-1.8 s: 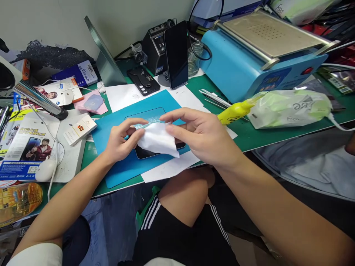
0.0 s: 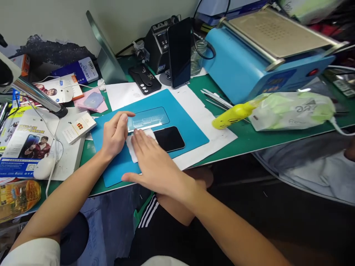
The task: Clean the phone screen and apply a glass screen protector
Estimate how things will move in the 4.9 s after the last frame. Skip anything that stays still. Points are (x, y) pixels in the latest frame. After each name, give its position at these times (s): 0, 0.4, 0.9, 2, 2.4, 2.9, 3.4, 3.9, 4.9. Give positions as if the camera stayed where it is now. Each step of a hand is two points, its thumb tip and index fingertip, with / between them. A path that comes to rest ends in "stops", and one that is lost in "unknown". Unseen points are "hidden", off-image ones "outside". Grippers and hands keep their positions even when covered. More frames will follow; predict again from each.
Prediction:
white cleaning wipe: (139, 145) (171, 141) (160, 147) (148, 153) (147, 152) (141, 145) (146, 152) (151, 158) (142, 142)
right hand: (120, 178)/(132, 138) (158, 163)/(167, 130) (144, 178)/(151, 140) (132, 182)/(136, 144) (133, 189)/(137, 146) (130, 179)/(136, 142) (133, 182)/(137, 147) (137, 187)/(139, 149) (128, 170)/(137, 138)

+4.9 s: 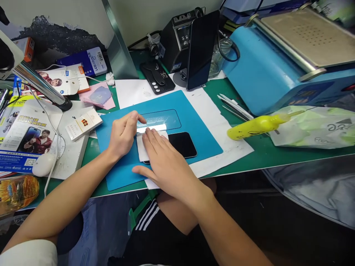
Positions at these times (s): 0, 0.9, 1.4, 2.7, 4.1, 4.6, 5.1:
white cleaning wipe: (150, 145) (175, 146) (184, 134) (180, 132) (166, 142) (192, 134) (161, 143)
left hand: (139, 112)/(146, 127) (135, 109)/(144, 126) (136, 109)/(144, 126) (137, 116)/(151, 130) (104, 105)/(116, 100) (117, 106)/(125, 102) (106, 105)/(118, 101)
right hand: (133, 175)/(144, 140) (165, 176)/(167, 137) (142, 152)/(147, 112) (142, 152)/(141, 114) (125, 169)/(127, 126) (152, 157)/(151, 122) (116, 166)/(124, 125)

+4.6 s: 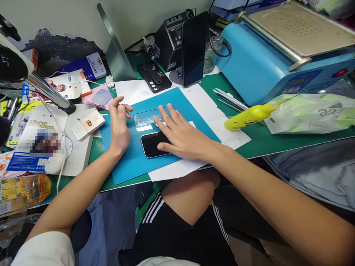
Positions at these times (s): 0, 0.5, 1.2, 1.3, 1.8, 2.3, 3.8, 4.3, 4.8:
white cleaning wipe: (189, 128) (160, 138) (193, 128) (181, 126) (169, 139) (158, 135) (156, 147) (152, 143) (147, 141)
left hand: (117, 105)/(124, 102) (107, 106)/(118, 101) (107, 103)/(120, 103) (106, 104)/(119, 103) (107, 102)/(120, 103) (105, 103)/(118, 104) (104, 101)/(118, 104) (106, 101)/(120, 104) (113, 101)/(124, 105)
right hand: (152, 151)/(150, 119) (120, 161)/(124, 124) (154, 141)/(156, 111) (143, 141)/(146, 111) (131, 168)/(132, 128) (116, 161)/(121, 122) (179, 153)/(176, 110) (127, 180)/(138, 141) (122, 175)/(133, 138)

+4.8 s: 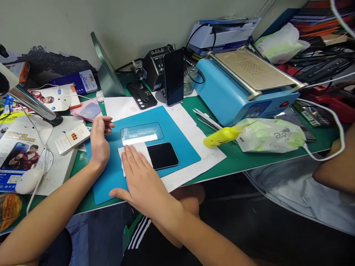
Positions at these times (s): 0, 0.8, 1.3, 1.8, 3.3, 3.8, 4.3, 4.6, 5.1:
white cleaning wipe: (134, 157) (172, 157) (139, 157) (173, 150) hidden hidden hidden (172, 127) (172, 127)
clear glass screen protector: (142, 134) (142, 134) (142, 134) (142, 134) (143, 134) (141, 131) (140, 129) (150, 143) (159, 157)
left hand: (101, 117)/(113, 121) (122, 128)/(127, 127) (121, 129)/(129, 127) (129, 133)/(132, 124) (121, 130)/(125, 126) (127, 131)/(123, 119) (127, 131)/(125, 119) (147, 160)/(139, 132) (150, 174)/(138, 149)
right hand: (106, 193)/(121, 152) (151, 196)/(160, 152) (110, 205)/(124, 156) (171, 169)/(164, 149) (151, 140)/(144, 123) (148, 141)/(141, 118) (150, 138)/(144, 119) (164, 153)/(159, 137) (167, 164)/(160, 147)

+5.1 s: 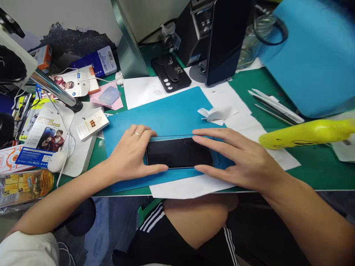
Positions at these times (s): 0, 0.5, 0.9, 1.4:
left hand: (171, 170)/(159, 140) (168, 178)/(158, 144) (167, 178)/(160, 140) (160, 171)/(157, 138)
right hand: (195, 162)/(188, 141) (196, 165)/(187, 137) (196, 164)/(192, 132) (201, 131)/(183, 148)

